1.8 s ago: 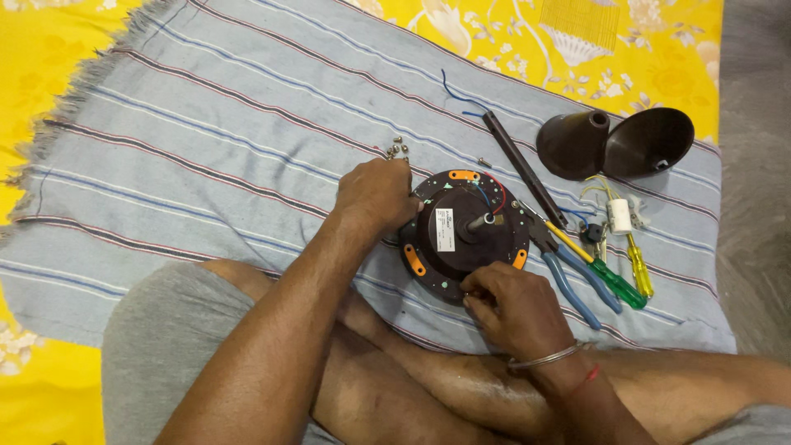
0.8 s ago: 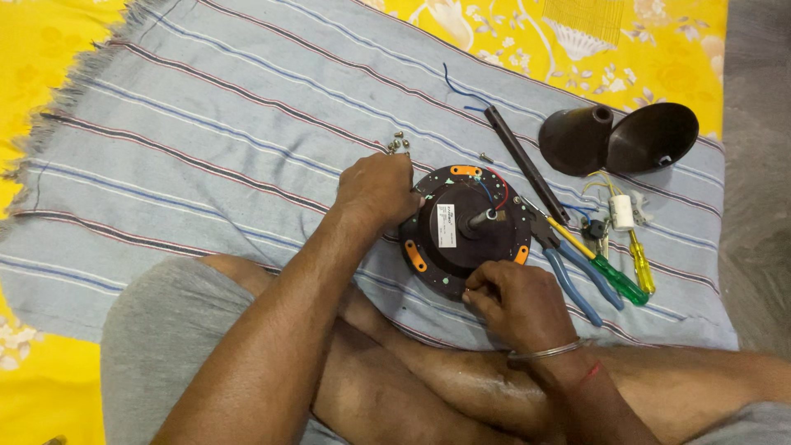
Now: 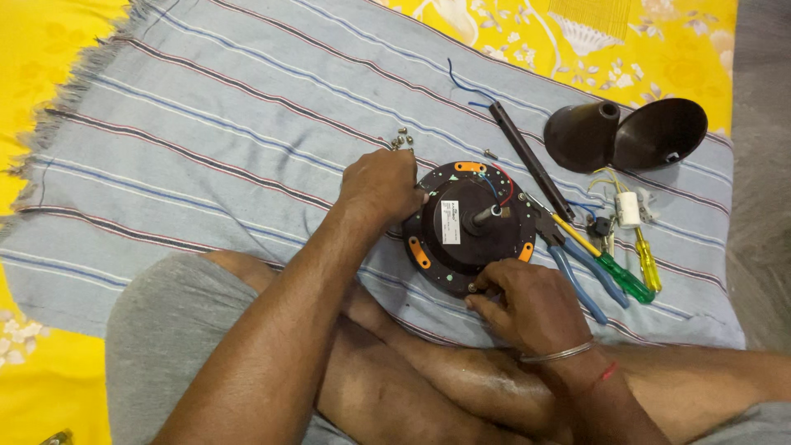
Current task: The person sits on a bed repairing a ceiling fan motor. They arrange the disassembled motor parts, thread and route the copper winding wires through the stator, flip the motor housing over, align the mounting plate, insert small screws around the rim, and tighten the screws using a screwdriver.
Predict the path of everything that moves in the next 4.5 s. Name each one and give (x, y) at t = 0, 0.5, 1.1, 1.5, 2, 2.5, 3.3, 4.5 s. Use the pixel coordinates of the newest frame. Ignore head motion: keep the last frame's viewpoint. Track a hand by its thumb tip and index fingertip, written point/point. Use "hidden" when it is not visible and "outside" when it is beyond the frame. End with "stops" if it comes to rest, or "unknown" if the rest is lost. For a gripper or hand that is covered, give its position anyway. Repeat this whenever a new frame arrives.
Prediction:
right hand: (468, 304)/(479, 285) (469, 295)/(480, 286) (469, 292)/(473, 284) (469, 293)/(480, 288) (471, 297)/(479, 289) (471, 294)/(478, 285) (464, 290)/(483, 287) (516, 159)/(514, 146)

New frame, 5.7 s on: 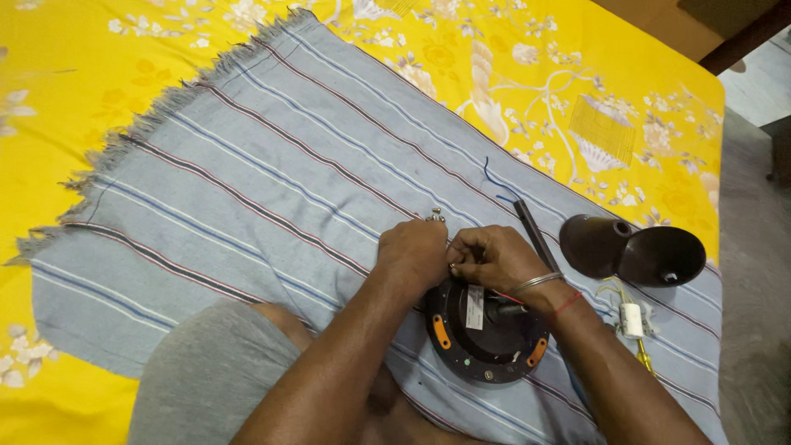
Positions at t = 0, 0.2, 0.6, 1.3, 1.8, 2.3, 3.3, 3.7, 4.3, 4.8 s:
left hand: (451, 260)/(434, 250) (448, 262)/(437, 248) (446, 264)/(435, 249) (432, 257)/(433, 252) (424, 256)/(423, 249) (416, 259)/(425, 250) (424, 260)/(430, 253) stops
right hand: (457, 272)/(456, 266) (458, 274)/(455, 268) (457, 275)/(456, 267) (568, 315)/(569, 308) (518, 316)/(522, 309) stops

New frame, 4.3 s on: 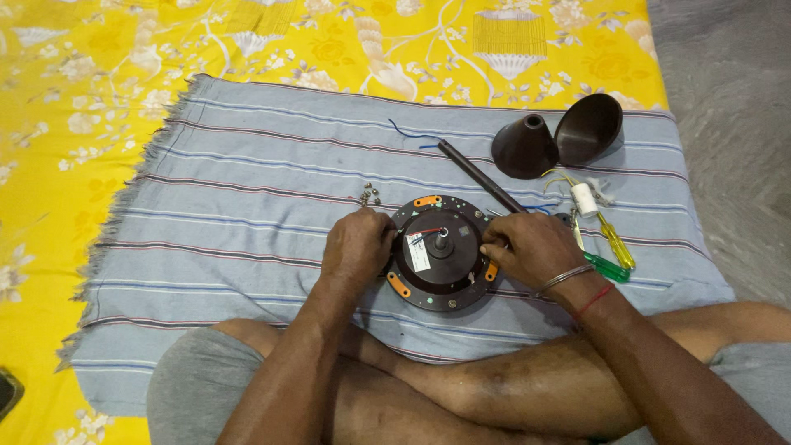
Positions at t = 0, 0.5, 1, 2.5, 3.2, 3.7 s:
screwdriver with green handle and yellow shaft: (587, 257) (587, 257) (587, 257) (562, 246) (560, 239) (523, 213)
right hand: (485, 252)/(491, 243) (485, 252)/(489, 243) (486, 252)/(490, 243) (563, 233)/(564, 226) (554, 235)/(564, 231) (525, 226)/(523, 213)

